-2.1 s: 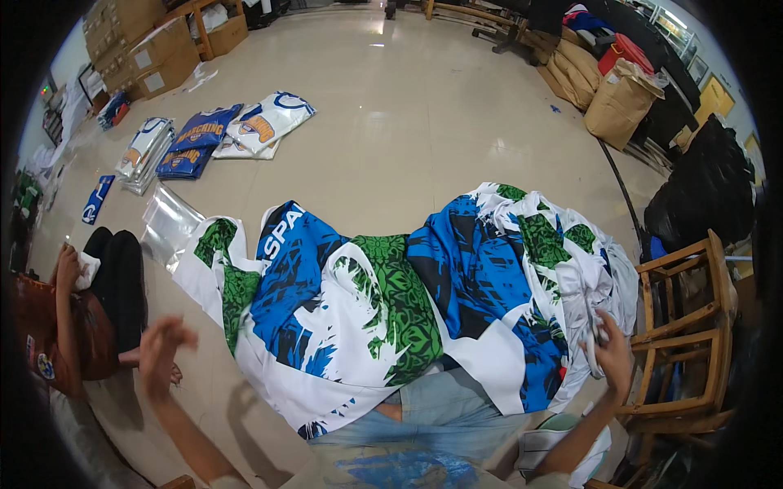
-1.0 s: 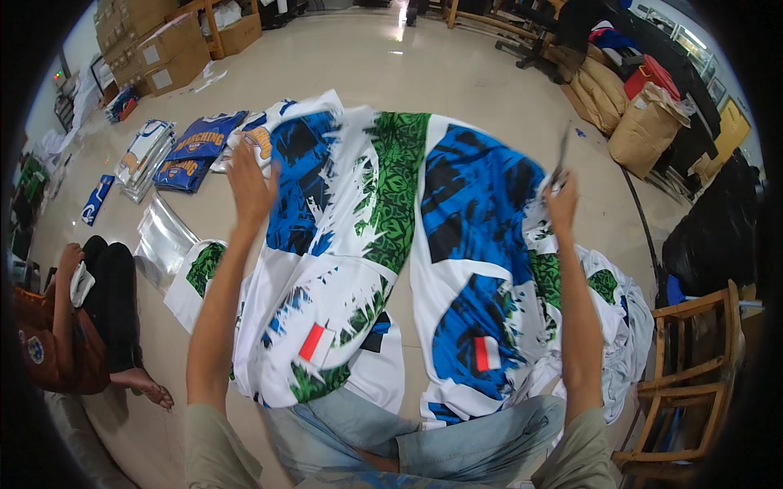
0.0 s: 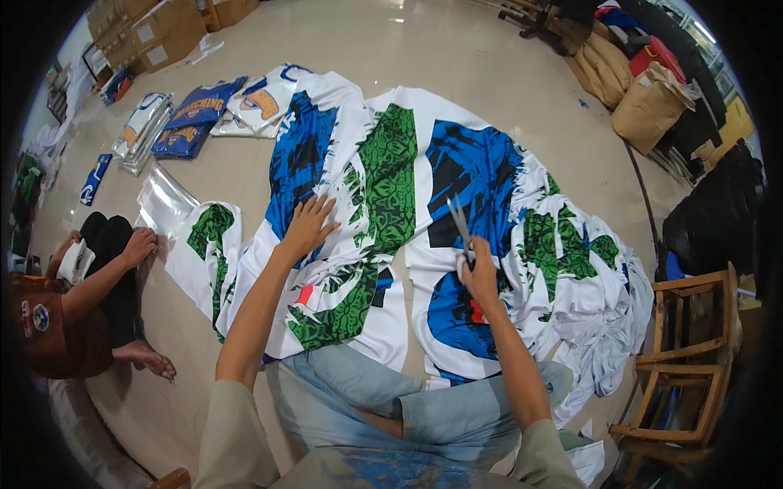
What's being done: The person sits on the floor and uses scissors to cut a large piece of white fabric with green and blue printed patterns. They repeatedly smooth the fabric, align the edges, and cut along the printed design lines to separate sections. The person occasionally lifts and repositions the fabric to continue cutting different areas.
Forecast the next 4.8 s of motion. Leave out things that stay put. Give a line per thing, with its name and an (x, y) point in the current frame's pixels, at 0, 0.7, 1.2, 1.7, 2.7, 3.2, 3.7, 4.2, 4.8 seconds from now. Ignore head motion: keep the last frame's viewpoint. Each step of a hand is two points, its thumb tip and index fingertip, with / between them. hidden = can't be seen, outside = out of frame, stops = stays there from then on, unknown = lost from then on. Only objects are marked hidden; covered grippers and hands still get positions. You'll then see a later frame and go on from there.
white-handled scissors: (465, 238) (464, 275) (473, 294) (462, 303) (435, 315) (434, 300) stops
large white fabric with green and blue print: (416, 232) (418, 224) (433, 238) (429, 249) (430, 246) (422, 245) stops
left hand: (337, 226)/(332, 200) (367, 267)/(341, 232) (382, 286)/(348, 253) (378, 280)/(363, 251) (407, 296)/(401, 272) (406, 301)/(394, 275) (406, 293)/(392, 266) (393, 263)/(370, 235) (403, 284)/(379, 256)
right hand: (466, 261)/(473, 238) (460, 294)/(473, 273) (469, 320)/(482, 294) (449, 330)/(475, 299) (435, 328)/(436, 311) (435, 309)/(435, 292) (427, 304)/(432, 289) (430, 307)/(432, 291) (424, 305)/(431, 290)

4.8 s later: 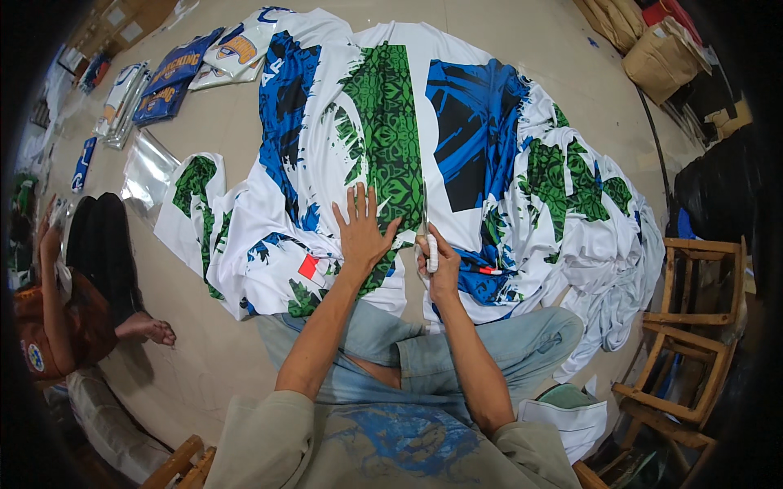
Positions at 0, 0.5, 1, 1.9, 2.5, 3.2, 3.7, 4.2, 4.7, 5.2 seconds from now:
white-handled scissors: (428, 235) (428, 237) (430, 224) (429, 209) (431, 199) (429, 185) (428, 175) (428, 168) (428, 159) (427, 153)
large white fabric with green and blue print: (418, 177) (419, 176) (419, 173) (421, 172) (421, 169) hidden hidden (417, 162) stops
right hand: (420, 241)/(428, 224) (418, 244)/(427, 226) (425, 232)/(430, 217) (423, 214)/(427, 201) (426, 206)/(430, 194) (421, 187)/(427, 176) (421, 180)/(427, 171) (424, 173)/(425, 162) (420, 161)/(425, 153) (420, 154)/(423, 147)

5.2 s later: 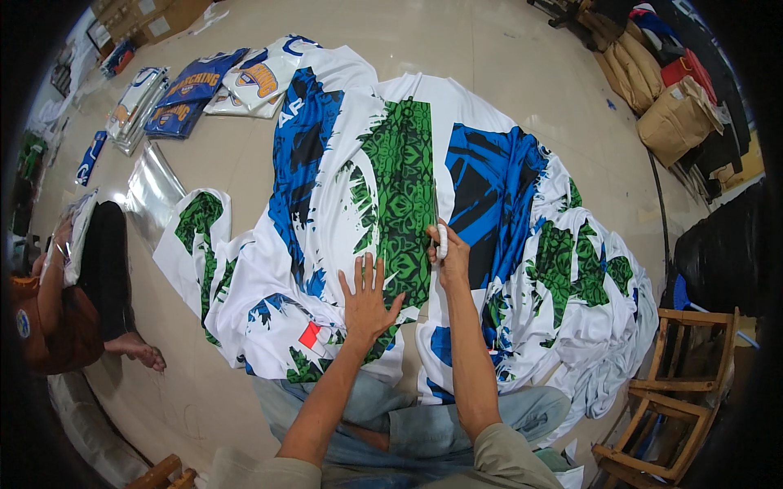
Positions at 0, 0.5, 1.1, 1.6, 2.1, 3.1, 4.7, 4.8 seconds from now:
white-handled scissors: (439, 227) (437, 218) (437, 204) (437, 192) (437, 183) (436, 158) (436, 134) (435, 129)
right hand: (433, 229)/(436, 219) (432, 218)/(436, 209) (431, 203)/(435, 198) (431, 191)/(433, 188) (431, 182)/(434, 177) (430, 158)/(431, 155) (431, 130)/(429, 131) (432, 128)/(429, 129)

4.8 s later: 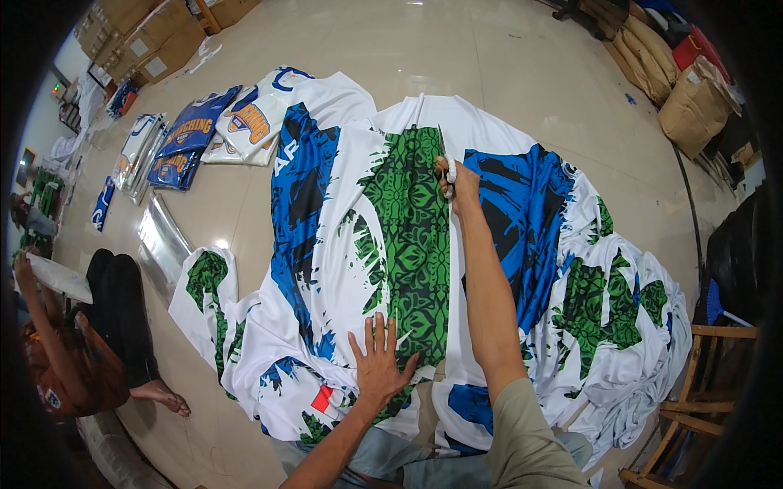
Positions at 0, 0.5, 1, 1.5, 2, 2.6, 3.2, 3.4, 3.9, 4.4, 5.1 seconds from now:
white-handled scissors: (445, 161) (446, 149) (444, 134) (439, 120) (435, 107) (492, 412) (516, 438) (523, 446) (538, 462) (531, 455) (585, 481)
large white fabric with green and blue print: (443, 271) (444, 271) (445, 271) (445, 267) (449, 263) (540, 305) stops
smaller printed fabric piece: hidden hidden hidden hidden hidden (250, 371) (237, 395) (225, 431) hidden outside outside
right hand: (442, 160)/(439, 161) (439, 149)/(441, 147) (436, 133)/(437, 133) (432, 116)/(435, 120) (433, 108)/(431, 113) (506, 393)/(502, 377) (549, 412)/(545, 402) (543, 417)/(543, 402) (538, 425)/(543, 403) (522, 437)/(529, 408) (575, 444)/(604, 432)

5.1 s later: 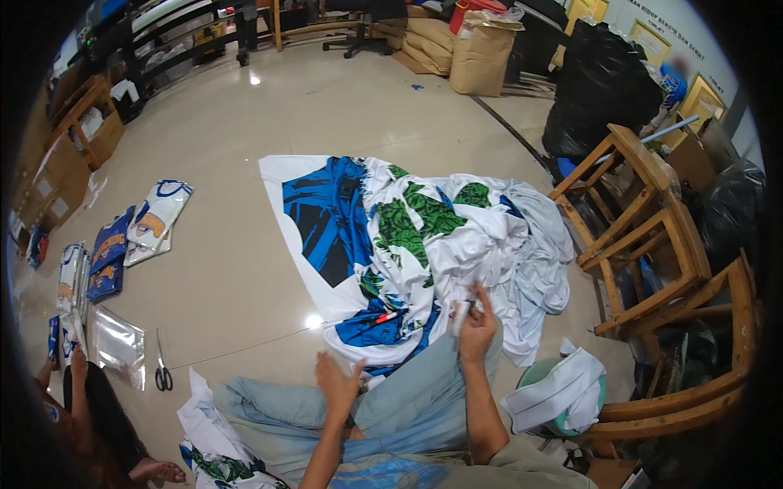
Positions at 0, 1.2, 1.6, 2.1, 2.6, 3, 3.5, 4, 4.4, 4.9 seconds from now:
white-handled scissors: (464, 308) (494, 391) (494, 391) (494, 391) (494, 391) hidden hidden hidden hidden hidden
large white fabric with green and blue print: (373, 251) (312, 284) (313, 292) (282, 287) (317, 251) (346, 332) (344, 325) (341, 307) (325, 300) (299, 282)
left hand: (349, 366)/(325, 354) (226, 361)/(220, 356) (267, 334)/(298, 320) (153, 371)/(155, 346) (123, 328)/(124, 309) (247, 445)/(248, 440) (234, 261)/(221, 248) (249, 279)/(239, 276) (164, 243)/(166, 253) (223, 243)/(201, 215)
right hand: (459, 308)/(478, 286) (384, 315)/(387, 318) (355, 375)/(343, 377) (367, 256)/(350, 248) (599, 162)/(581, 150) (555, 309)/(559, 309) (410, 235)/(414, 225) (407, 234)/(407, 226) (419, 186)/(422, 183) (376, 237)/(374, 200)

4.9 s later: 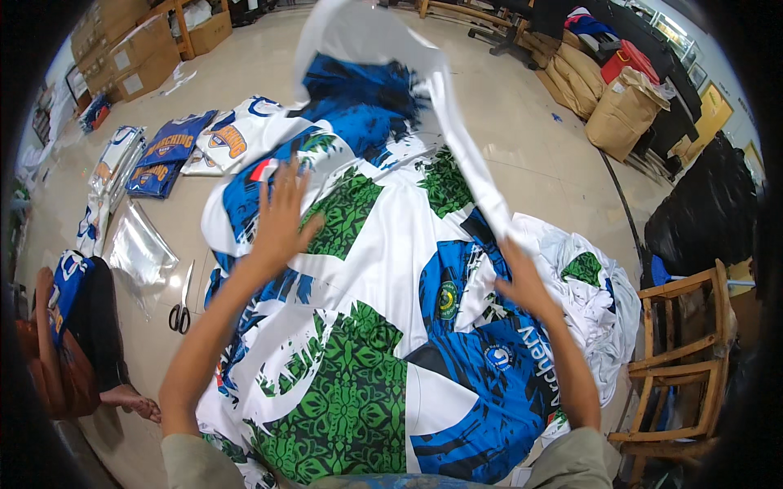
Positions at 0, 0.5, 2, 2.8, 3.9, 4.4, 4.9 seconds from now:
large white fabric with green and blue print: (379, 281) (389, 294) (394, 350) (364, 283) (368, 239) stops
left hand: (314, 211)/(298, 166) (349, 237)/(338, 199) (209, 237)/(212, 216) (322, 337)/(292, 298) (292, 350)/(269, 301) (325, 285)/(295, 254) (317, 302)/(293, 276)
right hand: (496, 277)/(510, 235) (529, 299)/(551, 277) (610, 244)/(603, 242) (443, 356)/(468, 321) (419, 329)/(434, 296) (445, 306)/(471, 284) (452, 320)/(472, 298)

